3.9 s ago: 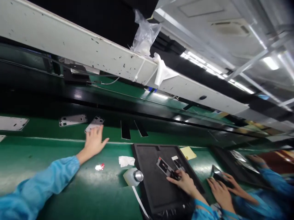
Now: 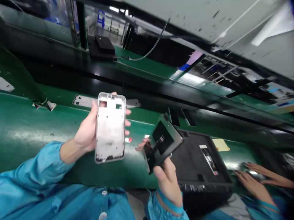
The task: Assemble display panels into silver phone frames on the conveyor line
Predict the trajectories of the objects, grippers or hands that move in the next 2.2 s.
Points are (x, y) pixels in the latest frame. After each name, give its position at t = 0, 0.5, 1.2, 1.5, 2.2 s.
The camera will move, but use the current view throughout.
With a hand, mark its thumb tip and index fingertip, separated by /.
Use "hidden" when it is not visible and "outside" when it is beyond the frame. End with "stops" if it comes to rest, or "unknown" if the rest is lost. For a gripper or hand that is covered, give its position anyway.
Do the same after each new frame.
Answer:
silver phone frame: (111, 127) (105, 120) (102, 120) (110, 127) (108, 141)
black display panel: hidden (131, 144) (123, 139) (120, 122) (108, 141)
left hand: (93, 100)/(118, 96) (85, 92)/(104, 85) (95, 104)/(102, 85) (111, 119)/(113, 99) (97, 106)/(116, 111)

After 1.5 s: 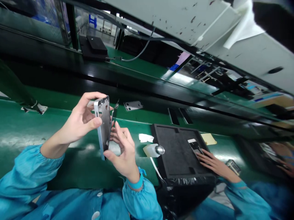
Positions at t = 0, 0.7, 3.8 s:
silver phone frame: (103, 126) (101, 141) (88, 169)
black display panel: (113, 121) (96, 135) (100, 153)
left hand: (103, 118)/(105, 99) (88, 106)/(108, 110) (66, 133)/(115, 132)
right hand: (102, 153)/(114, 121) (118, 136)/(121, 111) unknown

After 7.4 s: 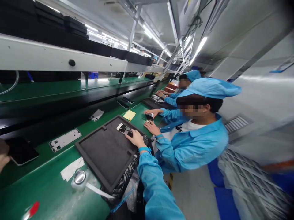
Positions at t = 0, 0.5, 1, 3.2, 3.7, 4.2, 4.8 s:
black display panel: (126, 130) (129, 134) hidden outside outside outside hidden
right hand: (128, 133)/(129, 130) (131, 141)/(136, 136) unknown

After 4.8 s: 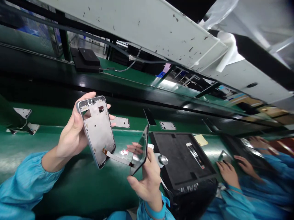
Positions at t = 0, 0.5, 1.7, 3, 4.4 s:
silver phone frame: (97, 130) (106, 138) (109, 159) (130, 140) hidden
black display panel: (140, 151) (129, 143) (101, 155) (118, 135) hidden
black display panel: hidden hidden hidden (262, 178) (217, 154)
left hand: (74, 110)/(96, 96) (99, 136)/(108, 110) (101, 122)/(122, 131) (141, 113)/(134, 112) (190, 124)/(189, 117)
right hand: (129, 176)/(131, 148) (122, 174)/(126, 142) unknown

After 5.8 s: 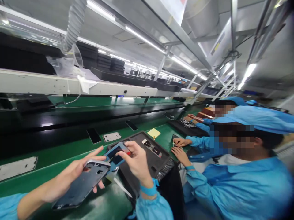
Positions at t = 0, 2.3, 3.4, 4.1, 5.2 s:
silver phone frame: hidden (55, 181) (55, 168) (50, 171) (54, 176)
black display panel: (117, 155) (70, 157) (29, 158) (24, 157) (38, 171)
right hand: (119, 150)/(125, 147) (79, 173)/(71, 163) (27, 190)/(53, 153) (20, 191)/(47, 153) (54, 174)/(53, 185)

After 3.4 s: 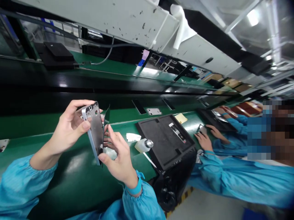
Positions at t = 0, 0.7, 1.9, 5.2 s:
silver phone frame: (94, 131) (91, 132) (107, 143) hidden
black display panel: (106, 131) (97, 129) (101, 141) (155, 104)
silver phone frame: (154, 111) (154, 111) (154, 111) (120, 152)
black display panel: hidden hidden (211, 138) (161, 135)
left hand: (89, 122)/(94, 104) (96, 124)/(93, 106) (105, 108)/(110, 114) (136, 142)/(146, 134)
right hand: (98, 158)/(108, 123) (91, 157)/(101, 122) (124, 149)/(109, 152) (161, 126)/(164, 126)

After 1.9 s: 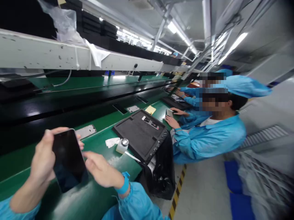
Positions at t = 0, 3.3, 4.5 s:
black display panel: (70, 160) (122, 108) (122, 108)
silver phone frame: (133, 109) (96, 163) (71, 163)
black display panel: (151, 123) (114, 134) hidden
left hand: (57, 129)/(71, 131) (95, 148)/(110, 137) (24, 137)/(73, 132)
right hand: (84, 159)/(80, 168) (116, 126)/(121, 126) unknown

